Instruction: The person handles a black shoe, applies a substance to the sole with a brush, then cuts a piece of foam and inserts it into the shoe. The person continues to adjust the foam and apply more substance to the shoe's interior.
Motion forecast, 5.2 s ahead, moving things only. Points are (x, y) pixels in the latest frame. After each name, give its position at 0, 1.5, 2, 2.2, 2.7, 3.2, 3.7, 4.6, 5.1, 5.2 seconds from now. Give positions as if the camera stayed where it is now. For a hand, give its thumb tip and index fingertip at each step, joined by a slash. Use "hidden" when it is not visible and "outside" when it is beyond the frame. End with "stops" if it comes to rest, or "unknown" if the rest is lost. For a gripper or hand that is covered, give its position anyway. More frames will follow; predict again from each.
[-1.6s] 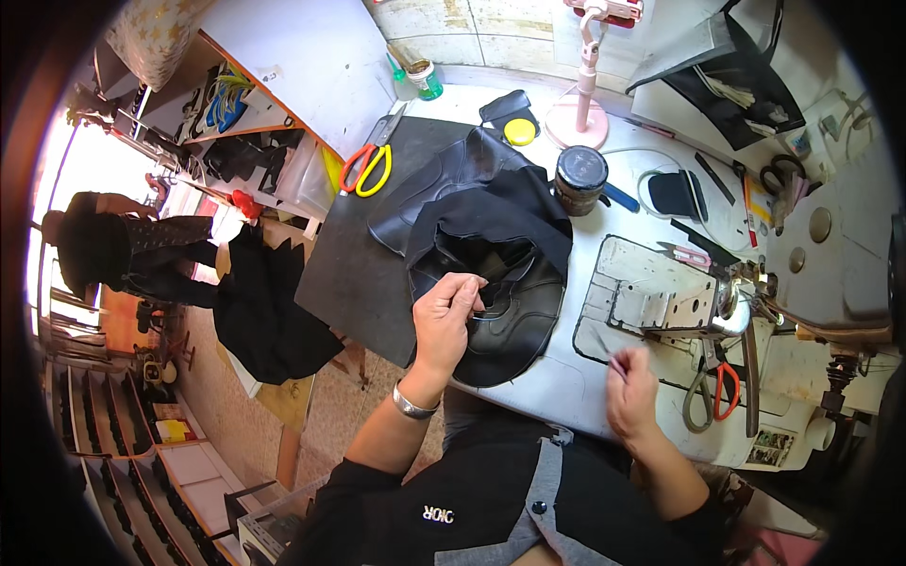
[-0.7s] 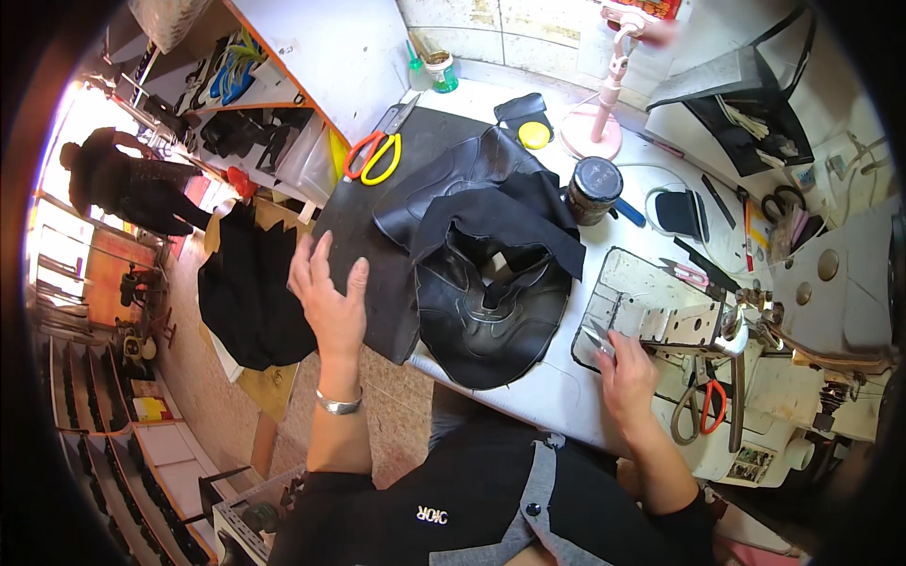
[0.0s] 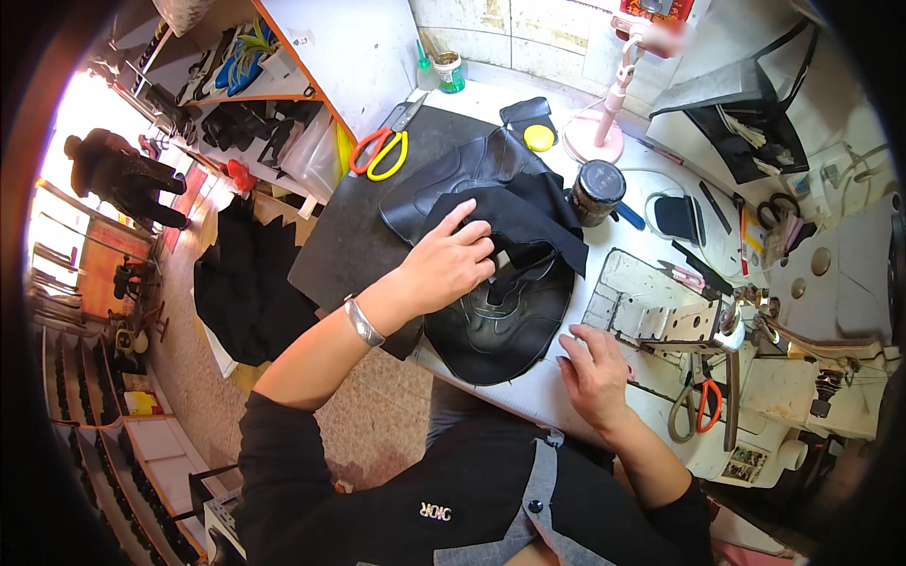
black leather shoe upper with fabric lining: (505, 283) (530, 319) (565, 315) (551, 380) (589, 295) (567, 310) (536, 330) (544, 328) (551, 323) (553, 329)
left hand: (478, 271)/(478, 268) (474, 305)/(492, 261) (494, 340)/(514, 309) (492, 331)/(497, 331) (503, 376)/(516, 361) (541, 328)/(548, 296) (540, 307)/(539, 292) (519, 289)/(530, 302) (525, 283)/(519, 292) (527, 290)/(521, 296)
right hand: (565, 362)/(566, 340) (512, 343)/(525, 313) (560, 343)/(550, 329) (551, 359)/(550, 351) (561, 328)/(561, 328) (551, 377)/(576, 318) (619, 301)/(574, 303) (616, 318)/(578, 291) (594, 363)/(561, 324) (619, 362)/(562, 318)

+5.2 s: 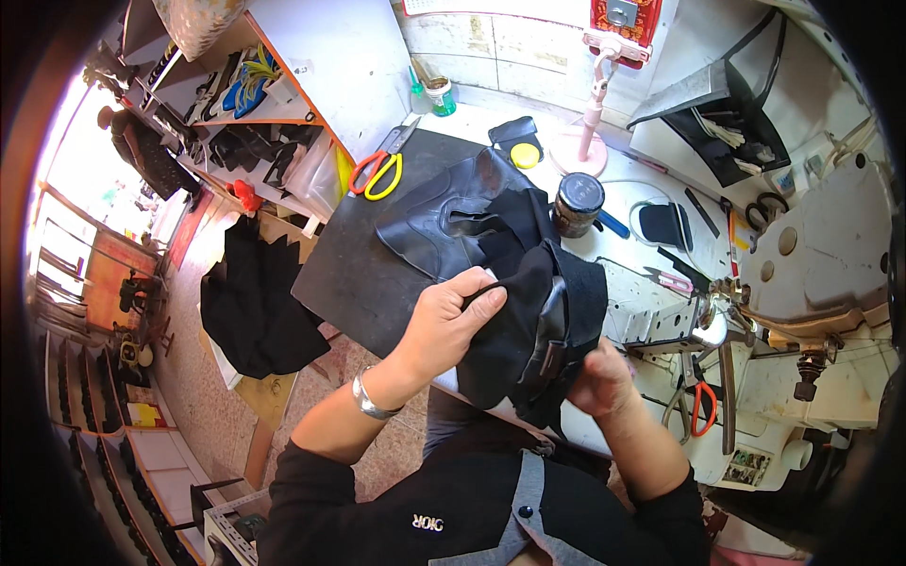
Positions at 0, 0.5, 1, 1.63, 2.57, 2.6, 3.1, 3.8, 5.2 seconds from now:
black leather shoe upper with fabric lining: (535, 333) (525, 341) (528, 342) (528, 339) (526, 328) (526, 329) (527, 330) (532, 331) (449, 311)
left hand: (504, 293)/(500, 299) (529, 324)/(508, 318) (522, 333)/(503, 327) (514, 323)/(501, 319) (499, 306)/(495, 303) (499, 305)/(494, 303) (506, 297)/(504, 300) (512, 303)/(514, 302) (428, 271)/(423, 272)
right hand: (592, 357)/(539, 319) (548, 332)/(540, 306) (547, 349)/(530, 316) (549, 340)/(533, 312) (544, 343)/(516, 323) (543, 343)/(514, 324) (535, 341)/(508, 323) (540, 349)/(510, 321) (445, 318)/(424, 292)

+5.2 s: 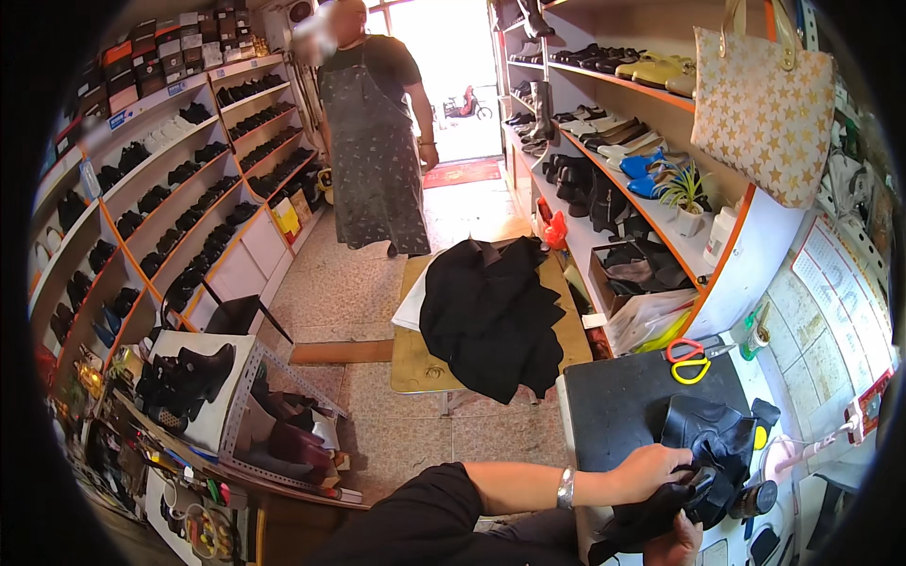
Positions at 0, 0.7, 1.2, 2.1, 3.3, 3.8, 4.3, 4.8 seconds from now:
black leather shoe upper with fabric lining: (672, 507) (672, 513) (672, 517) (655, 523) (662, 499) (665, 508) (646, 553) outside
left hand: (687, 474)/(681, 471) (714, 468)/(700, 473) (725, 471)/(714, 472) (701, 484)/(690, 488) (677, 480)/(706, 483) (658, 522)/(701, 509) (653, 555)/(678, 553) outside
right hand: (673, 511)/(671, 483) (691, 526)/(698, 501) (698, 530)/(697, 507) (703, 541)/(712, 517) (644, 543)/(688, 532) (665, 558)/(690, 511) outside/(708, 550) outside

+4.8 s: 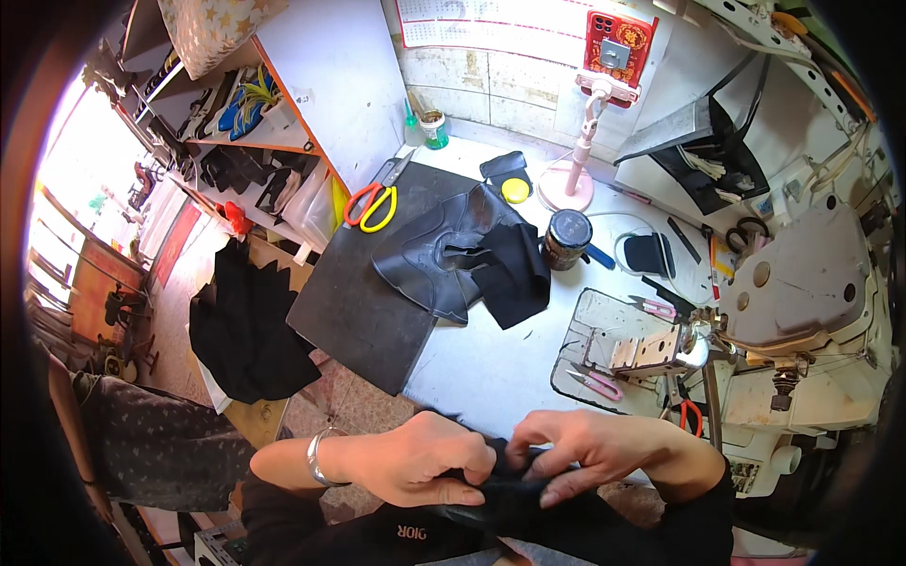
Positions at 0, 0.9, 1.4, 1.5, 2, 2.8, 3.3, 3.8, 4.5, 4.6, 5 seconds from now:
black leather shoe upper with fabric lining: (510, 488) (501, 374) (501, 374) (501, 374) (501, 383) (426, 363) (419, 371) (493, 364) (506, 342) (502, 344) (492, 359)
flat black leather shoe upper: (462, 255) (466, 244) (463, 233) (464, 223) (457, 227) stops
left hand: (479, 506)/(464, 479) (490, 302)/(487, 290) (464, 239)/(461, 232) (459, 226)/(455, 212) (470, 338)/(493, 315) (380, 299)/(391, 291) (377, 299)/(392, 289) (453, 313)/(467, 282) (496, 252)/(500, 248) (498, 268)/(499, 263) (553, 268)/(556, 212)
right hand: (543, 508)/(524, 487) (687, 457)/(707, 444) (751, 479)/(738, 496) (752, 477)/(740, 494) (593, 424)/(612, 398) (421, 458)/(402, 444) (432, 422)/(427, 391) (488, 346)/(465, 345) (544, 289)/(528, 281) (557, 285)/(558, 276) (541, 255)/(587, 227)

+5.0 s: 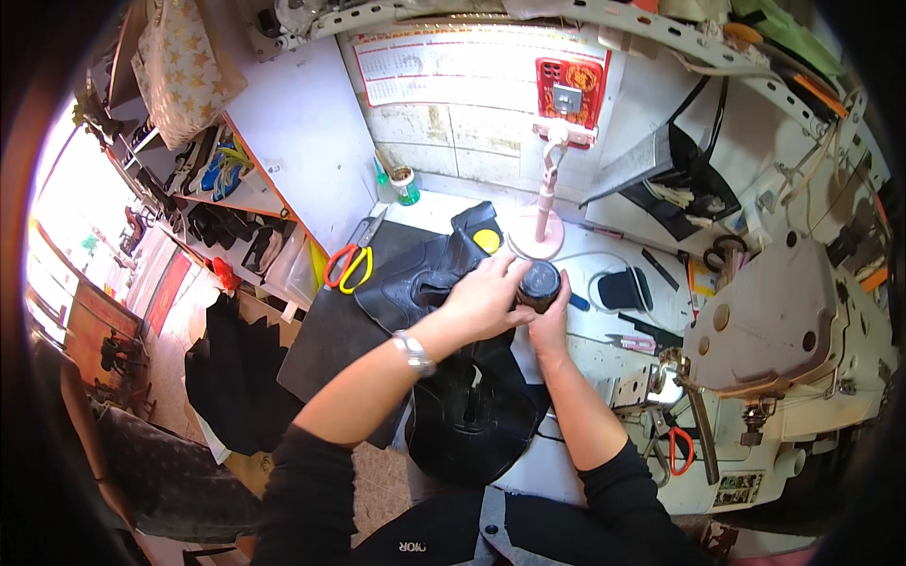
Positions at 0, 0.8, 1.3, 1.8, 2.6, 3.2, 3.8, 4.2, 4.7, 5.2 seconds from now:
glass glue jar: (537, 291) (549, 327) (546, 328) (545, 333) (541, 337) (539, 336) (540, 335) (544, 325) (547, 317) (532, 322)
round black jar lid: (539, 279) (534, 287) (351, 356) hidden hidden (341, 360) stops
wooden-handled glue brush: (389, 160) (389, 160) (389, 160) (388, 166) (401, 170) (390, 168) (386, 165) (345, 167) (402, 283) (491, 434)
left hand: (525, 319)/(524, 263) (549, 284)/(525, 276) (378, 375)/(343, 333) (388, 166)/(372, 151) (405, 163)/(396, 169) (378, 173)/(373, 174) (382, 191)/(373, 188) (346, 193)/(336, 195) (335, 529)/(331, 527) (474, 470)/(471, 452)
right hand: (516, 304)/(559, 271) (516, 338)/(564, 314) (521, 340)/(570, 315) (517, 349)/(567, 321) (513, 355)/(562, 323) (511, 353)/(560, 321) (512, 352)/(560, 320) (518, 343)/(567, 314) (529, 328)/(569, 298) (474, 468)/(448, 453)

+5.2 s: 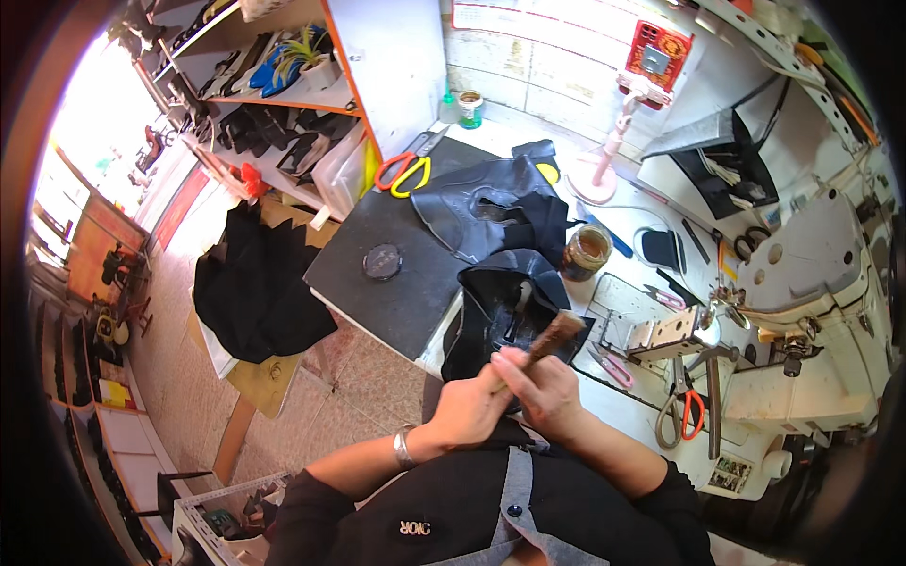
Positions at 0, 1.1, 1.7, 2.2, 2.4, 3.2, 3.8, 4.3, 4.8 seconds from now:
black leather shoe upper with fabric lining: (510, 311) (510, 322) (494, 309) (485, 316) (496, 312) (490, 285) (492, 301) (499, 309) (494, 308)
wooden-handled glue brush: (538, 351) (644, 340) (619, 325) (627, 253) (624, 255) (624, 262) (628, 300) (625, 296) (632, 292)
left hand: (512, 390)/(510, 371) (528, 374)/(537, 329) (499, 314)/(503, 295) (484, 350)/(491, 319) (498, 351)/(504, 319) (500, 306)/(505, 283) (502, 318)/(506, 284) (503, 326)/(510, 290) (499, 330)/(503, 292)
right hand: (514, 386)/(497, 362) (577, 370)/(618, 340) (575, 368)/(594, 329) (617, 247)/(616, 242) (615, 249)/(614, 248) (643, 257)/(632, 259) (657, 299)/(640, 285) (634, 292)/(627, 288) (639, 284)/(633, 283)

